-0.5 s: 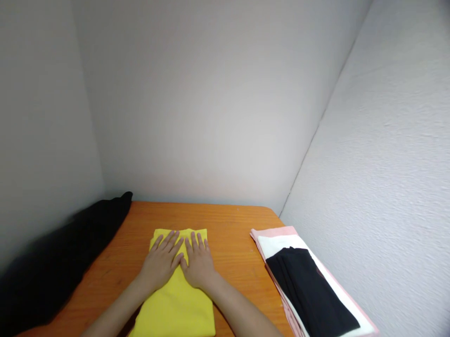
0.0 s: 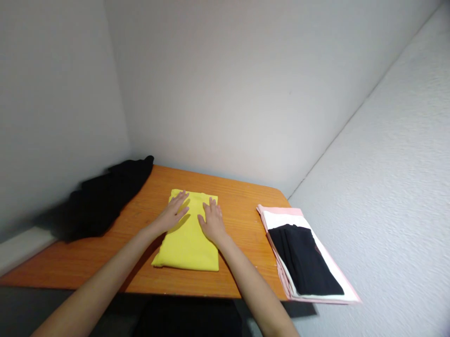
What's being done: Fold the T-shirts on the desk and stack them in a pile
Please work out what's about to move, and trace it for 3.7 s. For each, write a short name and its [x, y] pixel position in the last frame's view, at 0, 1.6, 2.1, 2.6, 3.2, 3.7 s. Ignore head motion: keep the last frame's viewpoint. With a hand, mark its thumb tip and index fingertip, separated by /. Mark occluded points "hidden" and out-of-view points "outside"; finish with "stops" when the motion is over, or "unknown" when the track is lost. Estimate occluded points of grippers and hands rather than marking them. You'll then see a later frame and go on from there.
yellow T-shirt: [190, 234] [190, 234] [190, 234] [281, 228] [289, 241] [289, 231]
right hand: [200, 218]/[204, 206] [236, 272]/[248, 278] unknown

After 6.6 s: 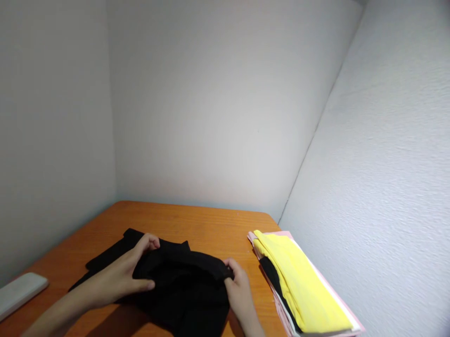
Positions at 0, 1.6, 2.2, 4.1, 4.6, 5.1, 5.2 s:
black T-shirt with white logo: [172, 281] [182, 259] [177, 249] [176, 242] [173, 255] [171, 261] [171, 259]
left hand: [152, 275]/[158, 251] [147, 198]/[139, 193] [166, 228]/[165, 219] unknown
right hand: [224, 274]/[220, 274] [233, 212]/[243, 214] [197, 227]/[203, 221] [221, 260]/[221, 260] [222, 278]/[222, 279] [216, 241]/[216, 245] [213, 233]/[215, 238]

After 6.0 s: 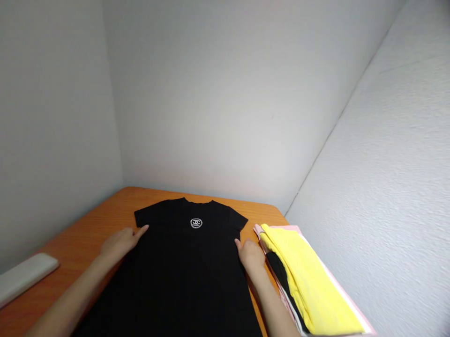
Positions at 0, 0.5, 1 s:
black T-shirt with white logo: [184, 276] [188, 262] [188, 262]
left hand: [146, 227]/[136, 240] [168, 218]/[167, 216] [171, 220]/[168, 208]
right hand: [238, 239]/[245, 244] [229, 223]/[231, 222] [219, 223]/[227, 215]

